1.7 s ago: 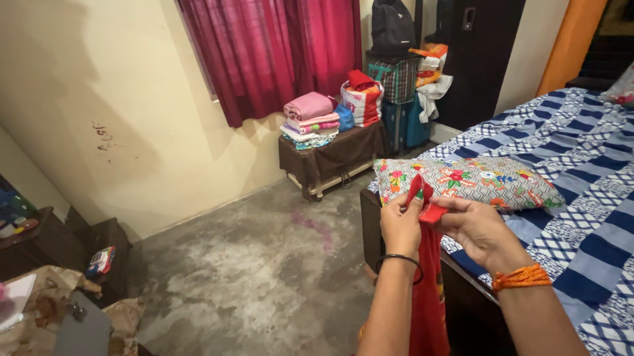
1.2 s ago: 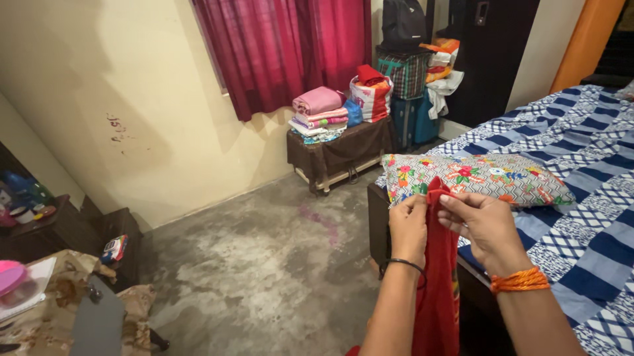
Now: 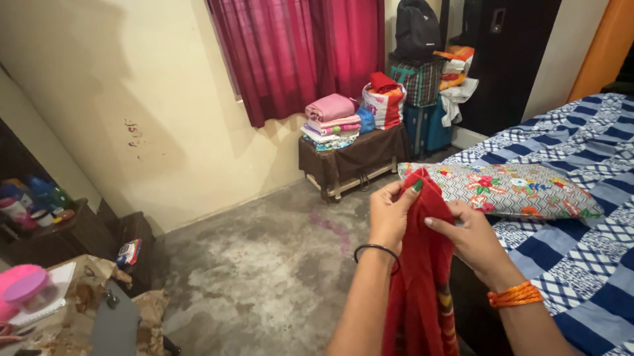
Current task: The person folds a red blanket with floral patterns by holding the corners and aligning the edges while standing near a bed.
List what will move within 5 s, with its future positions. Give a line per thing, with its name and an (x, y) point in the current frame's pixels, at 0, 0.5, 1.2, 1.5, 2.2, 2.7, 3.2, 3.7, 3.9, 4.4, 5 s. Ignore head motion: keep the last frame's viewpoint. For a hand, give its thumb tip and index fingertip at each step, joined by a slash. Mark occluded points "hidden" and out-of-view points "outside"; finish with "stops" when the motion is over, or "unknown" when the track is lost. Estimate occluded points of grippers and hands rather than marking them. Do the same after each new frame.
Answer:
red floral blanket: (421, 272) (398, 257) (379, 238) (374, 231) (395, 209) (418, 161) (382, 181) (364, 188) (362, 187) (359, 185) (404, 222)
left hand: (418, 186)/(421, 182) (386, 164)/(391, 162) (344, 134)/(346, 130) (331, 119)/(333, 116) (305, 91)/(307, 89) (276, 7)/(280, 4) (282, 13)/(285, 14) (262, 28)/(264, 29) (255, 32)/(258, 33) (260, 41)/(263, 41) (389, 122)/(384, 110)
right hand: (429, 223)/(422, 213) (410, 216)/(399, 201) (406, 252)/(400, 242) (413, 249)/(422, 244) (472, 150)/(477, 151) (505, 44)/(503, 37) (452, 165)/(440, 165) (428, 193)/(429, 196) (436, 175)/(439, 170) (447, 164)/(451, 171) (428, 157)/(427, 154)

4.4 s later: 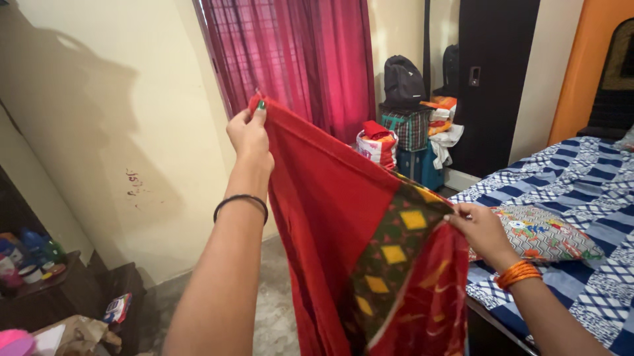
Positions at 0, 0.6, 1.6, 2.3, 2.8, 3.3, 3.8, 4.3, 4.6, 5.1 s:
red floral blanket: (362, 242) (412, 281) (425, 296) (398, 290) (376, 282) (369, 276) (392, 259) (408, 190) (405, 221) (421, 288)
left hand: (260, 107)/(263, 107) (387, 179)/(381, 167) (413, 222)/(412, 217) (378, 189)/(378, 185) (357, 169)/(355, 169) (341, 168)/(342, 166) (292, 171)/(290, 168) (254, 71)/(250, 70) (275, 113)/(266, 118) (406, 200)/(405, 186)
right hand: (448, 217)/(453, 223) (429, 211)/(427, 208) (430, 224)/(439, 225) (429, 267)/(435, 264) (408, 290)/(418, 283) (411, 279)/(415, 272) (461, 189)/(457, 185) (494, 47)/(489, 49) (467, 120)/(462, 117) (421, 205)/(418, 204)

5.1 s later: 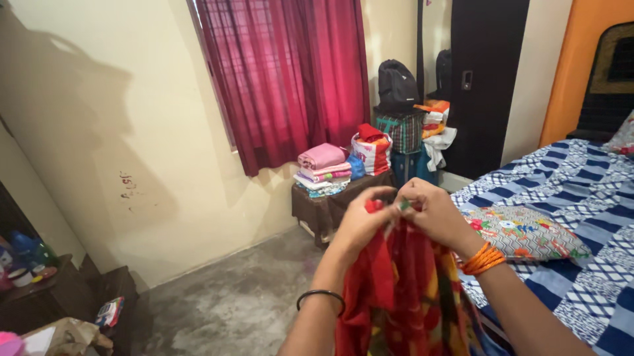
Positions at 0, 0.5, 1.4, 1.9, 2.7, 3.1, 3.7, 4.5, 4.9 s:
red floral blanket: (404, 292) (409, 303) (393, 286) (355, 266) (346, 243) (387, 217) (420, 162) (409, 216) (428, 257)
left hand: (390, 206)/(389, 191) (402, 223)/(403, 226) (323, 167)/(327, 173) (264, 145)/(267, 150) (206, 137)/(208, 140) (224, 129)/(222, 133) (198, 30)/(200, 41) (256, 117)/(249, 120) (297, 163)/(290, 164)
right hand: (404, 210)/(402, 209) (408, 223)/(401, 216) (437, 260)/(439, 250) (459, 275)/(464, 272) (502, 207)/(496, 214) (579, 98)/(561, 95) outside (602, 100)/(604, 105) (596, 182)/(602, 191)

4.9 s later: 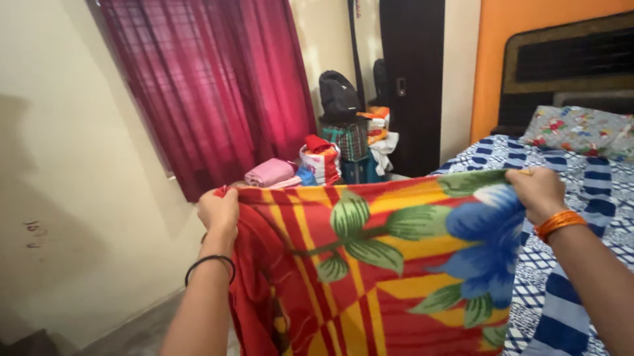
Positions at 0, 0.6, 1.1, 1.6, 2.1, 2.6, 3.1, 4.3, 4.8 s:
red floral blanket: (376, 267) (401, 341) outside outside outside outside outside (377, 355) (352, 324)
left hand: (233, 189)/(227, 190) (279, 252)/(270, 266) (324, 275)/(322, 276) (364, 292)/(359, 287) (374, 291)/(370, 288) (374, 288)/(372, 291) (364, 287)/(360, 286) (361, 283)/(355, 278) (335, 229)/(333, 220)
right hand: (509, 175)/(516, 182) (509, 250)/(509, 259) (463, 257)/(459, 260) (433, 277)/(431, 289) (423, 284)/(426, 303) (386, 283)/(399, 292) (376, 284)/(375, 300) (374, 300)/(369, 280) (368, 288)/(365, 276)

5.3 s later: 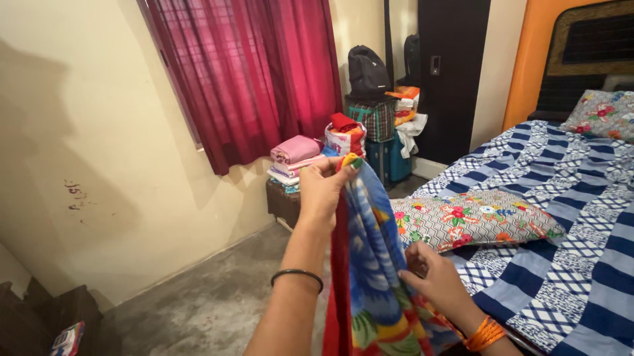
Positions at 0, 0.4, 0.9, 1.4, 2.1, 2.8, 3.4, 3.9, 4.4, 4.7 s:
red floral blanket: (371, 272) (358, 262) (340, 250) (322, 251) (357, 245) (387, 205) (383, 171) (372, 155) (374, 150) (389, 136)
left hand: (355, 165)/(354, 160) (324, 143)/(321, 143) (280, 116)/(277, 114) (246, 110)/(242, 108) (209, 132)/(204, 131) (196, 130)/(192, 131) (147, 55)/(145, 60) (125, 38)/(120, 41) (148, 49)/(135, 52) (190, 18)/(164, 13)
right hand: (399, 274)/(409, 263) (399, 299)/(402, 296) (414, 331)/(410, 314) (422, 336)/(423, 325) (507, 197)/(495, 193) (583, 73)/(570, 57) outside outside outside outside

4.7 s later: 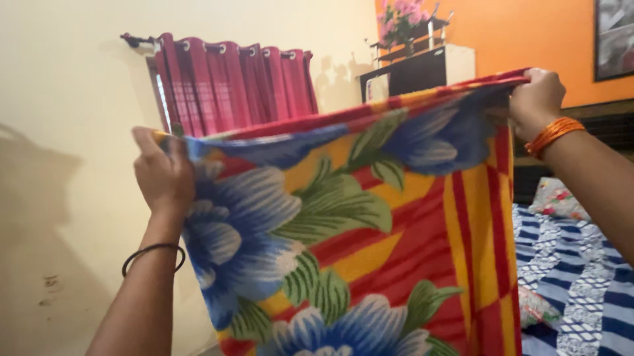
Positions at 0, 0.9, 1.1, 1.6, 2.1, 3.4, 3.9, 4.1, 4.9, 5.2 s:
red floral blanket: (357, 232) (422, 194) (406, 191) (398, 194) (403, 176) (394, 209) (387, 238) (385, 252) (402, 310) (409, 321)
left hand: (180, 139)/(159, 136) (247, 120)/(239, 107) (238, 103)/(221, 96) (218, 104)/(207, 95) (223, 79)/(207, 71) (234, 125)/(225, 107) (232, 167)/(237, 150) (222, 186)/(240, 180) (243, 235)/(245, 235) (258, 239)/(253, 240)
right hand: (521, 87)/(508, 79) (614, 12)/(599, 5) (606, 27)/(593, 20) (579, 31)/(573, 26) outside (611, 29)/(596, 48) (551, 106)/(556, 109) (542, 129)/(545, 136) (527, 202)/(538, 205) (529, 211)/(540, 217)

